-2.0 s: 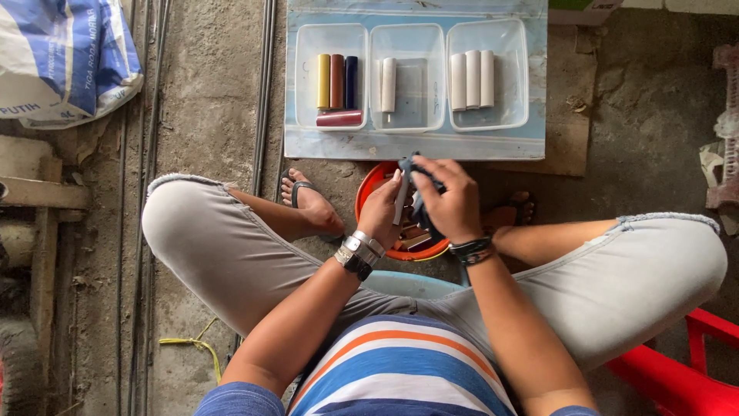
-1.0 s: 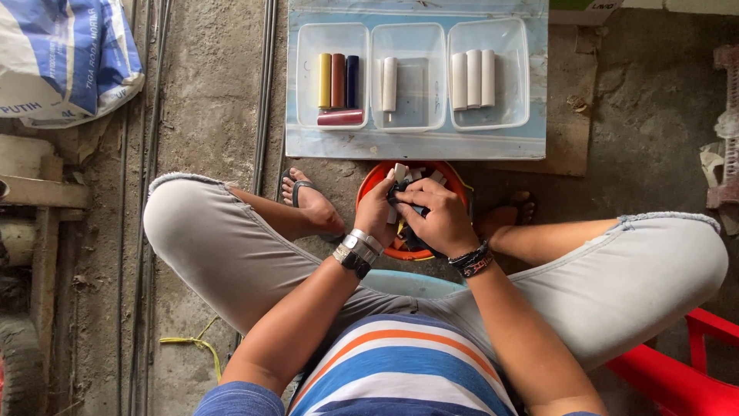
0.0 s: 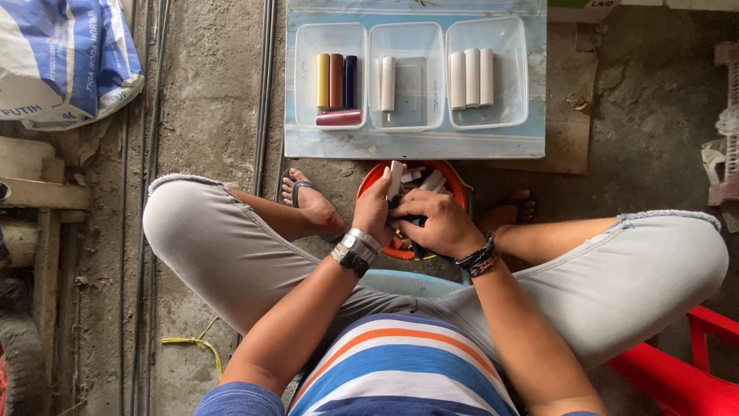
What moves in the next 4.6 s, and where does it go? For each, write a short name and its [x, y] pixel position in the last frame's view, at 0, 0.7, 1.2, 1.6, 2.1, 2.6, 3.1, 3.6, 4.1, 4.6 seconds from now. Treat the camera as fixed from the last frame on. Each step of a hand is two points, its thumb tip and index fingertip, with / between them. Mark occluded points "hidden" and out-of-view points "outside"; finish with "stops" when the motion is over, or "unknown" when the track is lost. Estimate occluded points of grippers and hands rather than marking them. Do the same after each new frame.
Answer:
dark blue cloth: [408, 220] [412, 193] [417, 184] [418, 182] [416, 191] [408, 203] [408, 219] [413, 218] [409, 190] [416, 185]
left hand: [388, 170]/[400, 170] [391, 167]/[398, 173] [398, 172]/[407, 178] [396, 173]/[405, 174] [393, 174]/[401, 179] [388, 163]/[401, 169] [392, 164]/[406, 167] [380, 157]/[403, 151] [378, 155]/[407, 151] [402, 165]/[415, 155]
right hand: [395, 221]/[392, 215] [403, 191]/[397, 179] [411, 180]/[409, 166] [411, 178]/[412, 165] [403, 185]/[405, 175] [399, 202]/[396, 192] [395, 216]/[394, 206] [399, 218]/[400, 209] [403, 203]/[402, 193] [410, 189]/[407, 177]

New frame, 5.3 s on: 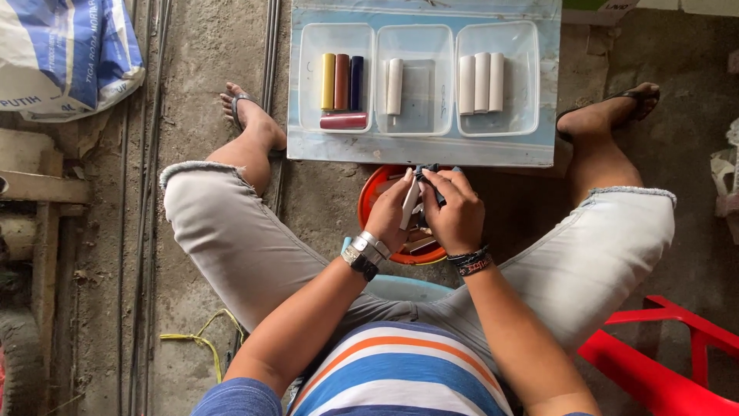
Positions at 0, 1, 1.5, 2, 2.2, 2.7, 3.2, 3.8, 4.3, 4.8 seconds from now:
white plastic tube: [410, 201] [400, 187] [398, 187] [405, 193] [407, 197] [410, 200] [408, 203] [403, 196] stops
dark blue cloth: [428, 186] [410, 211] [409, 221] [418, 201] [422, 199] [429, 190] [431, 186] [415, 204] [406, 217] [407, 208]
left hand: [412, 174]/[420, 173] [394, 171]/[406, 157] [394, 171]/[406, 157] [400, 174]/[412, 160] [404, 176]/[417, 162] [410, 181]/[420, 167] [408, 178]/[415, 180] [397, 166]/[415, 164] [357, 165]/[408, 164] [360, 165]/[410, 166]
right hand: [422, 183]/[423, 172] [401, 216]/[398, 207] [396, 226]/[394, 218] [410, 206]/[406, 197] [412, 202]/[410, 191] [422, 191]/[422, 182] [423, 188]/[424, 177] [406, 208]/[403, 198] [396, 223]/[394, 216] [401, 215]/[400, 207]

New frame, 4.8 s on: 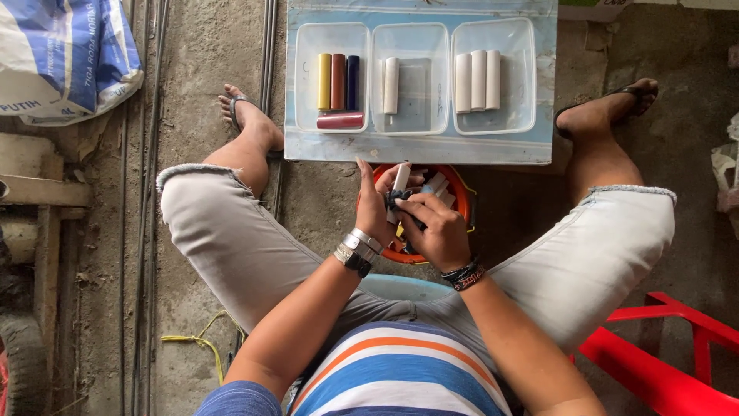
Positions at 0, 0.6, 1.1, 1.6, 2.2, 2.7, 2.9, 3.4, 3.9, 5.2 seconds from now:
dark blue cloth: [404, 207] [423, 190] [426, 185] [419, 186] [405, 203] [408, 217] [407, 217] [414, 210] [422, 195] [416, 195]
left hand: [357, 165]/[407, 165] [369, 169]/[418, 172] [373, 173]/[417, 179] [379, 170]/[417, 180] [375, 165]/[412, 172] [401, 178]/[406, 164] [397, 176]/[404, 163] [410, 181]/[408, 160] [401, 177]/[410, 160] [398, 173]/[410, 161]
right hand: [398, 214]/[397, 206] [413, 193]/[414, 184] [419, 184]/[420, 173] [415, 193]/[410, 181] [396, 214]/[394, 205] [394, 222]/[394, 217] [394, 225]/[396, 220] [402, 211]/[398, 206] [412, 195]/[407, 187] [407, 199]/[406, 191]

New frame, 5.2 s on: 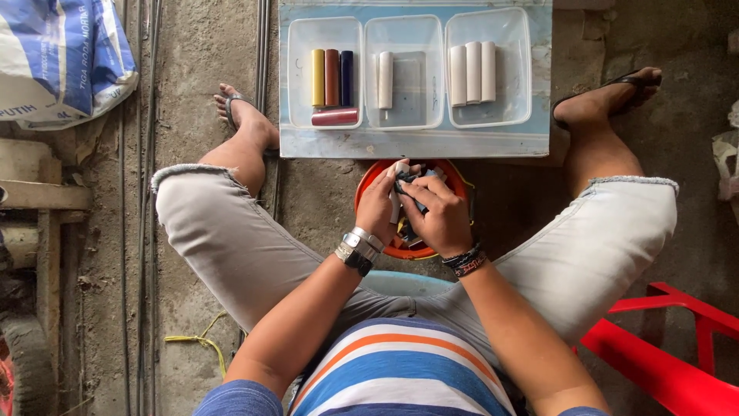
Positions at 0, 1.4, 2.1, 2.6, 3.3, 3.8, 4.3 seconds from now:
dark blue cloth: [412, 191] [408, 195] [421, 183] [424, 180] [406, 201] [409, 224] [412, 207]
left hand: [394, 169]/[405, 156] [380, 159]/[413, 160] [386, 168]/[408, 175] [381, 169]/[415, 175] [377, 160]/[412, 163] [398, 173]/[405, 156] [400, 172]/[410, 158]
right hand: [403, 195]/[402, 186] [402, 201]/[400, 193] [412, 188]/[412, 179] [413, 185]/[415, 177] [401, 207]/[399, 198] [394, 226]/[389, 219] [400, 211]/[396, 201]

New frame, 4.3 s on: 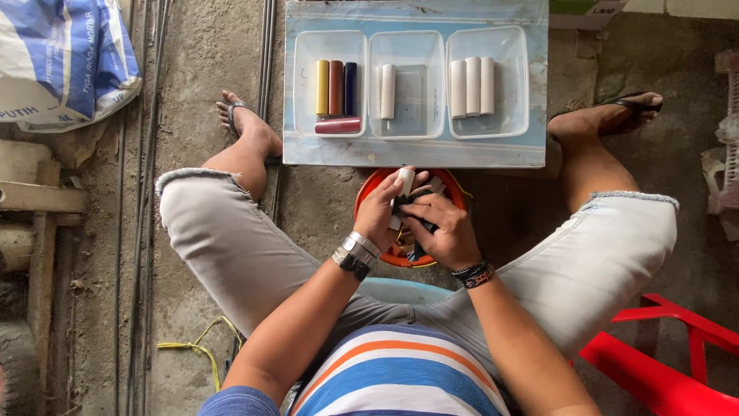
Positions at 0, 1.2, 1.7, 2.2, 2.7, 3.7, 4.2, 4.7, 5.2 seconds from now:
dark blue cloth: [413, 214] [424, 200] [406, 223] [405, 226] [421, 198] [419, 186] [414, 195] [409, 208] [407, 218]
left hand: [401, 180]/[410, 166] [407, 181]/[417, 167] [379, 165]/[407, 167] [374, 163]/[407, 167] [377, 169]/[417, 172] [387, 175]/[414, 183] [398, 172]/[415, 177] [404, 186]/[406, 170] [402, 182]/[406, 165]
right hand: [401, 217]/[397, 207] [412, 201]/[411, 192] [395, 225]/[393, 217] [392, 230]/[390, 222] [410, 201]/[409, 190] [414, 193]/[411, 180] [405, 208]/[403, 200] [396, 226]/[395, 220] [395, 233]/[393, 228]

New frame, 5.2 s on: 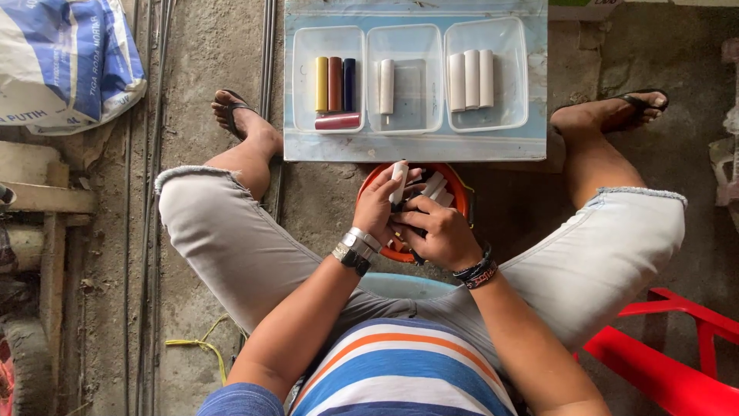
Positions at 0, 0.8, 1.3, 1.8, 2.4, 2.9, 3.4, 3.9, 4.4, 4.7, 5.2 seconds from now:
white plastic tube: [397, 187] [402, 189] [405, 180] [440, 161] [490, 86] [473, 77] [470, 89] [468, 94] [468, 94] [466, 100] [464, 99]
left hand: [401, 177]/[404, 159] [404, 171]/[410, 160] [411, 168]/[413, 161] [445, 147]/[444, 142] [494, 76]/[491, 49] [471, 64]/[469, 49] [468, 61]/[462, 69] [476, 61]/[467, 71] stops
right hand: [394, 227]/[392, 222] [408, 224]/[402, 211] [406, 216]/[404, 207] [438, 187]/[434, 177] [485, 116]/[507, 87] [475, 101]/[484, 67] [467, 98]/[472, 77] [466, 106]/[471, 99] [464, 103]/[471, 98] [465, 107]/[473, 105] [471, 94]/[471, 105]

